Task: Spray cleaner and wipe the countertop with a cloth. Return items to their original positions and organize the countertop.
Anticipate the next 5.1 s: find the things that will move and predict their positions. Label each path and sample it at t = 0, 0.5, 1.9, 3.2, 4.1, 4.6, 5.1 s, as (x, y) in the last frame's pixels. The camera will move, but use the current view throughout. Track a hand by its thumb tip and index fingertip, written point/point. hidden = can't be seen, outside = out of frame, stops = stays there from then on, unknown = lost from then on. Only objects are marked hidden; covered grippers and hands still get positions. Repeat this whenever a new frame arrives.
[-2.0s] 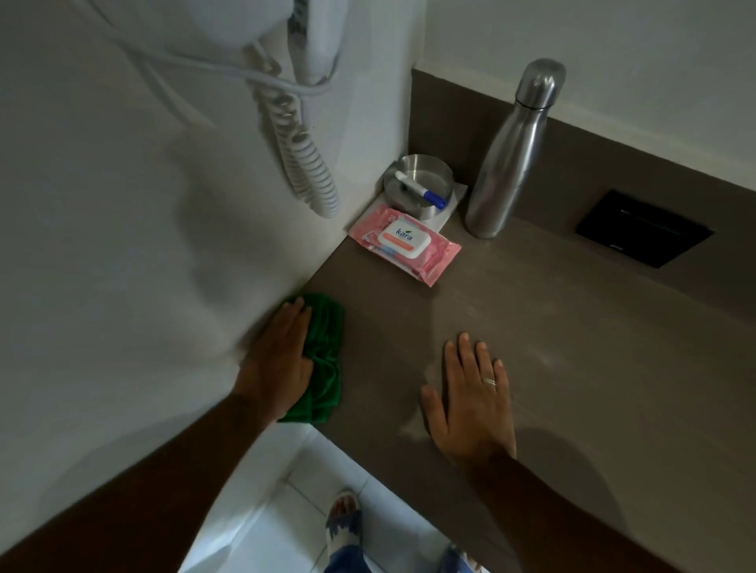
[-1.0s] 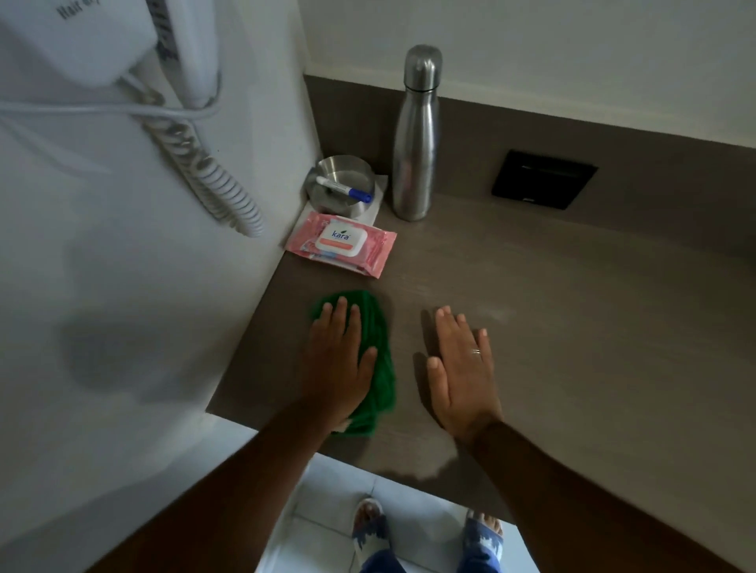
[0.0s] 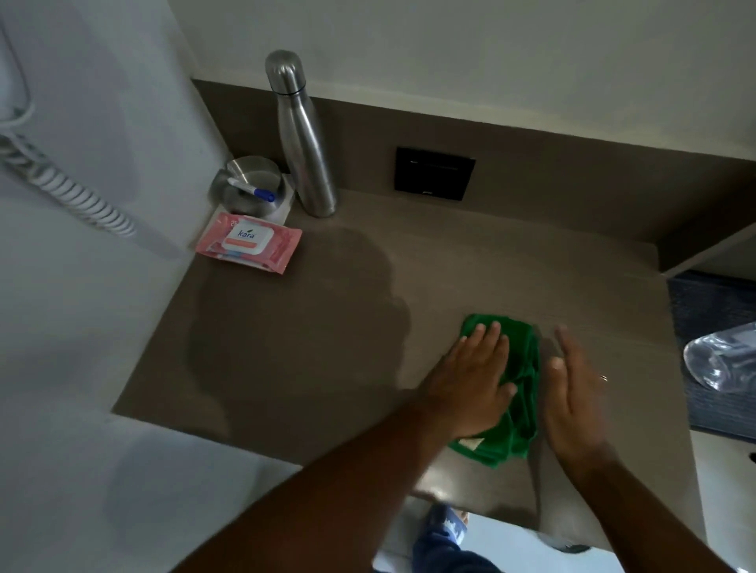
green cloth: (499, 388) (452, 361) (488, 439) (638, 491) outside outside outside
left hand: (504, 382)/(493, 331) (260, 347)/(245, 315) (262, 348)/(248, 315) (621, 423)/(606, 434) outside (543, 375)/(524, 345) (246, 220)/(243, 204)
right hand: (554, 358)/(557, 328) (393, 347)/(417, 314) (432, 434)/(436, 402) (755, 549)/(699, 500) outside (675, 412)/(661, 395) (382, 190)/(382, 165)

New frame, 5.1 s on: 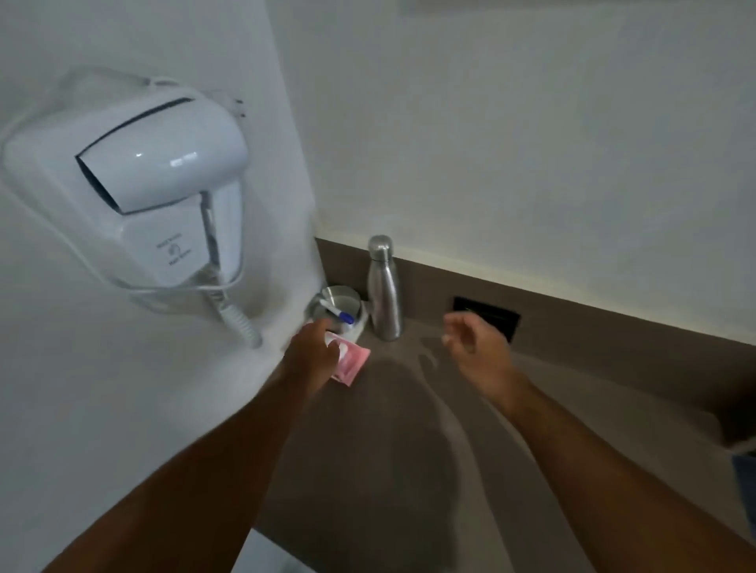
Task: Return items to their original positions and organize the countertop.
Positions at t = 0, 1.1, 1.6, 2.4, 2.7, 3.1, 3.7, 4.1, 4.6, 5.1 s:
stainless steel water bottle: (384, 291) (573, 356) (753, 396) outside stops
round steel ashtray: (337, 307) (437, 355) (608, 411) (640, 410) (640, 410) (640, 410) (640, 410) (640, 410) (647, 404) (635, 380)
marker with blue cap: (337, 311) (449, 354) (624, 409) (647, 421) (647, 421) (647, 421) (647, 421) (643, 421) (639, 420) (512, 336)
pink wet wipes pack: (346, 358) (346, 358) (346, 358) (346, 358) (346, 358) (331, 352) (474, 355) (478, 354) stops
left hand: (332, 338)/(332, 325) (415, 370)/(399, 356) (581, 413)/(578, 423) (562, 396)/(558, 406) (350, 354)/(346, 350) (320, 340)/(313, 331) (452, 373)/(447, 348) (494, 373)/(487, 347) (632, 405)/(629, 396) (494, 342)/(495, 334)
right hand: (438, 333)/(441, 314) (597, 316)/(620, 287) outside (709, 358)/(736, 307) (419, 375)/(437, 363) (331, 372)/(338, 363) (504, 365)/(500, 370) (597, 377)/(599, 369) (650, 422)/(659, 403) (517, 339)/(523, 309)

